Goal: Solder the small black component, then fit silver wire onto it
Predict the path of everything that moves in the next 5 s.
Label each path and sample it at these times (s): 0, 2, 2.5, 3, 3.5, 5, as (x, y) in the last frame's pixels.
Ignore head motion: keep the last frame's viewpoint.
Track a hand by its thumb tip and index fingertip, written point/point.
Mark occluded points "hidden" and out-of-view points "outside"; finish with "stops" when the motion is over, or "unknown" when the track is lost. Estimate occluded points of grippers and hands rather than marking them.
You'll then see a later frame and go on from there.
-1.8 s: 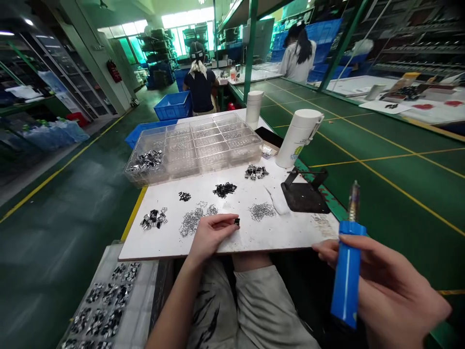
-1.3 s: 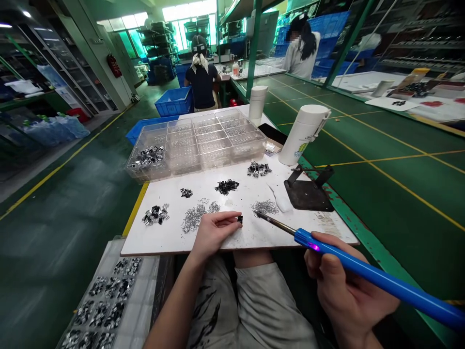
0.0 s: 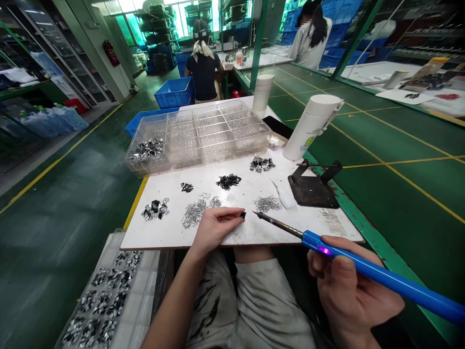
blue soldering iron: (341, 258) hidden (320, 257) (317, 261) (315, 266) hidden

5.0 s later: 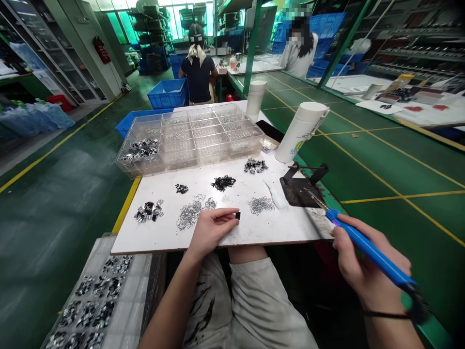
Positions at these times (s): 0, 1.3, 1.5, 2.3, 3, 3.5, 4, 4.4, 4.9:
small black component: (238, 215) (240, 228) (239, 227) (238, 219) (237, 212) stops
small silver wire piece: hidden hidden hidden (236, 195) (241, 212) (241, 214) (245, 216) (244, 218) (243, 214)
left hand: (241, 221)/(240, 211) (238, 231)/(244, 229) (237, 231)/(244, 229) (234, 220)/(241, 215) (244, 218)/(239, 208) (245, 220)/(241, 211) stops

